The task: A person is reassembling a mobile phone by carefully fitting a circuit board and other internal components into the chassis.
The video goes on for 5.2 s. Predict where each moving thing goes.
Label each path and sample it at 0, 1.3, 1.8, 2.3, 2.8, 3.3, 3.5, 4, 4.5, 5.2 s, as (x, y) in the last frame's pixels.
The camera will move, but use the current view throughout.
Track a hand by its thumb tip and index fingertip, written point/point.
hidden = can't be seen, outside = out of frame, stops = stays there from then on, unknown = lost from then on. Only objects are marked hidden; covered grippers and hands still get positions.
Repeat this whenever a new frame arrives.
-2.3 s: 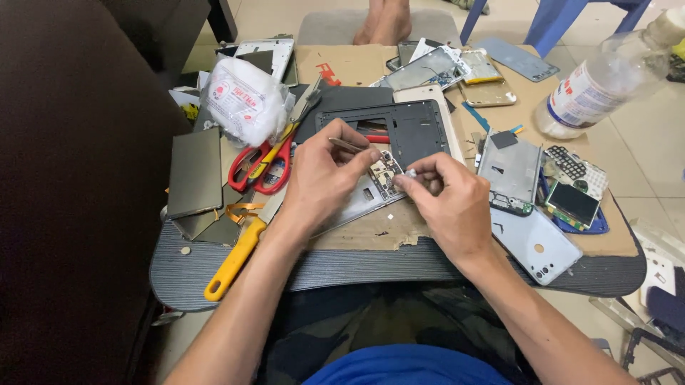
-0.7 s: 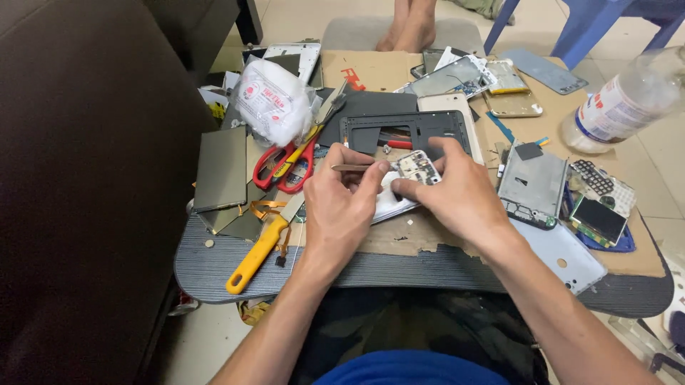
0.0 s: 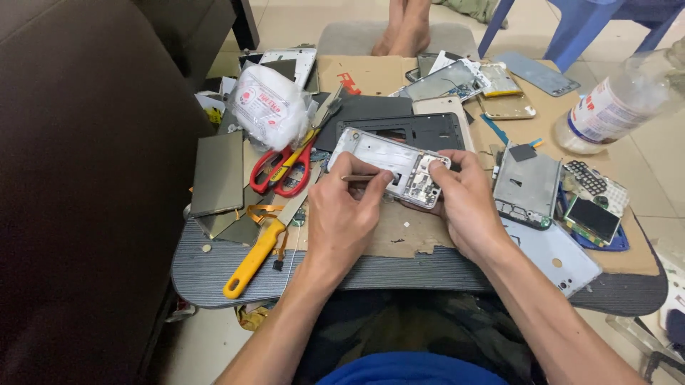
silver-white phone chassis: (390, 168) (380, 167) (380, 167) (382, 165) (399, 152) (416, 140) (424, 140) (434, 141) (434, 145) (432, 148)
metal tweezers: (364, 178) (397, 191) (396, 189) (397, 188) (388, 185) (386, 183) (385, 183) (385, 181) (388, 186) (394, 184)
left hand: (390, 176)/(379, 174) (417, 198)/(411, 196) (414, 194)/(408, 193) (417, 194)/(412, 191) (411, 192)/(405, 190) (409, 189)/(403, 187) (408, 189)/(401, 186) (407, 186)/(401, 186) (406, 193)/(400, 190) (411, 189)/(407, 187)
right hand: (436, 163)/(440, 155) (426, 165)/(423, 165) (426, 167)/(424, 167) (424, 163)/(423, 163) (434, 168)/(432, 158) (432, 167)/(433, 147) (431, 172)/(440, 152) (445, 163)/(440, 159) (436, 166)/(450, 159) (436, 168)/(449, 162)

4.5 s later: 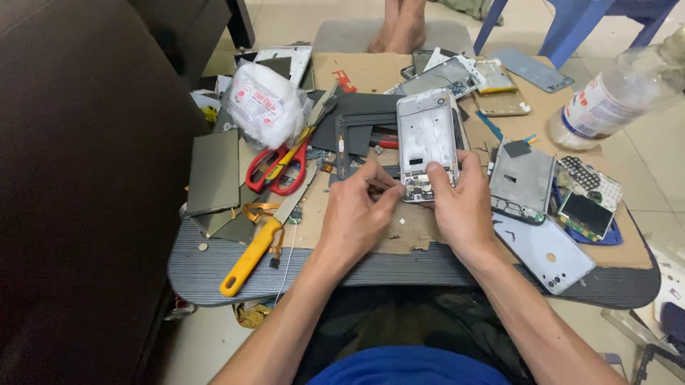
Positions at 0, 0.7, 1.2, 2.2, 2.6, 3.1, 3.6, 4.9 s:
silver-white phone chassis: (428, 145) (426, 148) (424, 148) (426, 148) (425, 148) (413, 141) (388, 172) (401, 173)
metal tweezers: (383, 186) (389, 184) (379, 183) (382, 189) (382, 192) (357, 180) (358, 189) (366, 166)
left hand: (401, 192)/(395, 189) (406, 188)/(402, 187) (395, 185)/(393, 183) (396, 191)/(394, 189) (398, 199)/(396, 195) (378, 181)/(375, 181) (372, 192)/(366, 188) (379, 172)/(379, 165)
right hand: (430, 165)/(444, 158) (430, 167)/(443, 162) (427, 167)/(441, 162) (429, 167)/(440, 163) (431, 167)/(442, 162) (428, 169)/(434, 159) (402, 195)/(402, 179) (390, 217)/(434, 171)

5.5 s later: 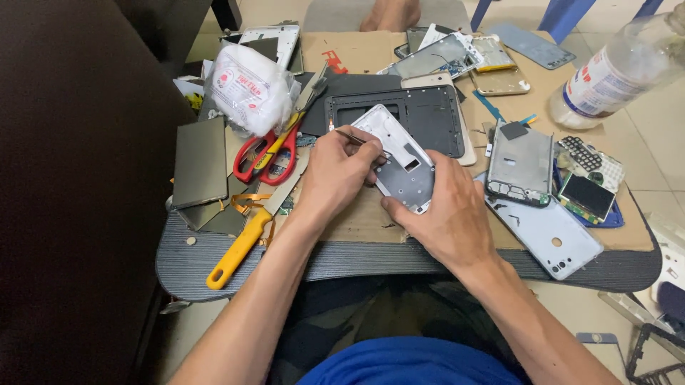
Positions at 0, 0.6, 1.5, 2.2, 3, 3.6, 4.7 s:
metal tweezers: (361, 143) (360, 144) (362, 144) (330, 132) (330, 133) stops
left hand: (375, 151)/(382, 149) (369, 148)/(377, 147) (372, 149)/(382, 159) (344, 132)/(343, 126) (345, 131)/(347, 129) (343, 131)/(344, 128) (346, 134)/(348, 133)

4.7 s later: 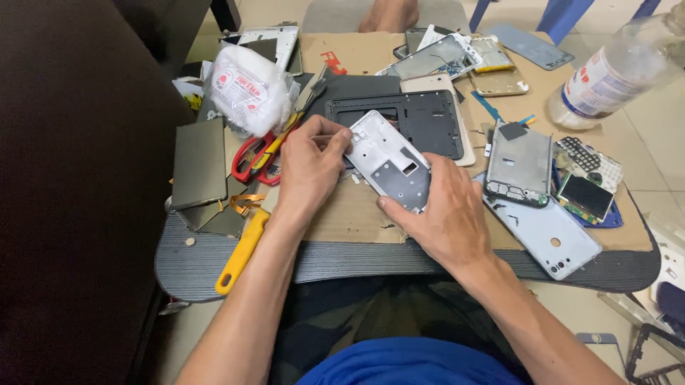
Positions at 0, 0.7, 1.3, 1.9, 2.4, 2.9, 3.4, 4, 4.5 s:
silver-white phone chassis: (389, 161) (389, 161) (389, 162) (392, 153) (391, 155) (391, 157) (388, 156) (390, 156) (403, 153)
metal tweezers: (333, 138) (338, 130) (338, 137) (332, 136) (329, 132) (335, 127) (365, 171) (372, 197) (365, 188)
left hand: (345, 136)/(347, 135) (352, 125)/(352, 123) (350, 136)/(347, 128) (347, 129)/(344, 125) (342, 127)/(341, 122) (351, 121)/(344, 121) (385, 174)/(379, 164) (392, 206)/(390, 193) (389, 192)/(384, 181)
right hand: (381, 199)/(422, 160) (382, 200)/(422, 157) (382, 199)/(422, 158) (385, 194)/(428, 152) (386, 194)/(428, 152) (386, 194)/(426, 152) (383, 195)/(430, 150) (390, 209)/(432, 145) (412, 158)/(410, 148)

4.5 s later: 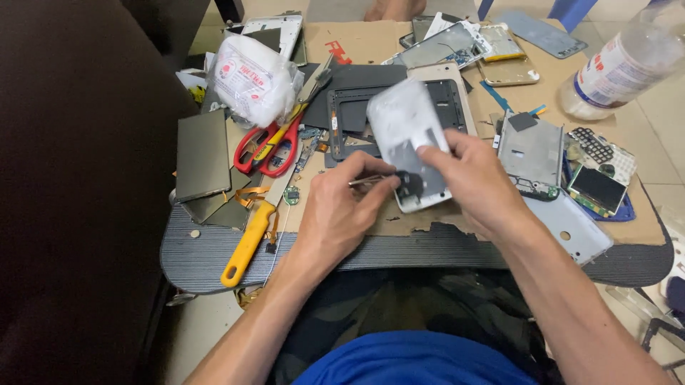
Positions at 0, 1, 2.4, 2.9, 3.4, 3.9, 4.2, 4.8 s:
silver-white phone chassis: (411, 144) (449, 127) (448, 129) (447, 129) (442, 128) (429, 136) (419, 145) (418, 146)
metal tweezers: (372, 180) (377, 176) (373, 174) (371, 172) (361, 148) (354, 128) stops
left hand: (398, 183)/(393, 173) (393, 178)/(384, 174) (390, 175)/(385, 172) (383, 171)/(384, 169) (381, 153)/(374, 144) (378, 130)/(362, 120) (381, 132)/(377, 128) (374, 133)/(376, 132)
right hand: (420, 150)/(418, 139) (435, 147)/(447, 115) (430, 150)/(444, 118) (429, 148)/(438, 121) (429, 146)/(434, 124) (419, 150)/(424, 129) (422, 155)/(434, 124) (420, 156)/(433, 121)

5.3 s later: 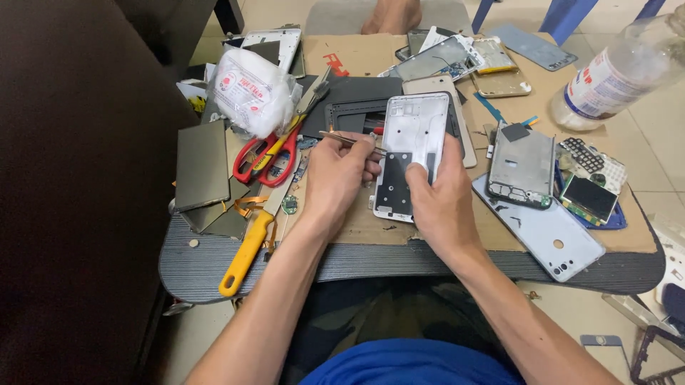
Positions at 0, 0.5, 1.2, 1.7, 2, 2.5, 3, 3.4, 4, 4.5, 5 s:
silver-white phone chassis: (411, 157) (410, 159) (434, 144) (446, 124) (453, 126) (446, 134) (443, 133) (447, 138) (408, 178) (407, 187) (408, 184)
metal tweezers: (349, 141) (358, 143) (370, 179) (392, 198) (385, 190) (420, 203) (425, 210) (395, 176) (391, 169) (397, 174) (396, 165)
left hand: (366, 143)/(373, 144) (375, 146)/(384, 159) (396, 179)/(386, 171) (418, 205)/(404, 195) (408, 194)/(400, 190) (439, 203)/(447, 185) (454, 220)/(447, 224) (416, 182)/(417, 162) (396, 174)/(398, 165) (386, 171)/(380, 186) (389, 161)/(382, 195)
right hand: (416, 169)/(426, 137) (415, 169)/(424, 141) (437, 147)/(442, 127) (485, 119)/(432, 116) (498, 109)/(408, 107) (519, 113)/(403, 123) (512, 110)/(398, 123) (498, 108)/(415, 97) (426, 139)/(394, 160) (412, 138)/(374, 163) (425, 144)/(389, 170)

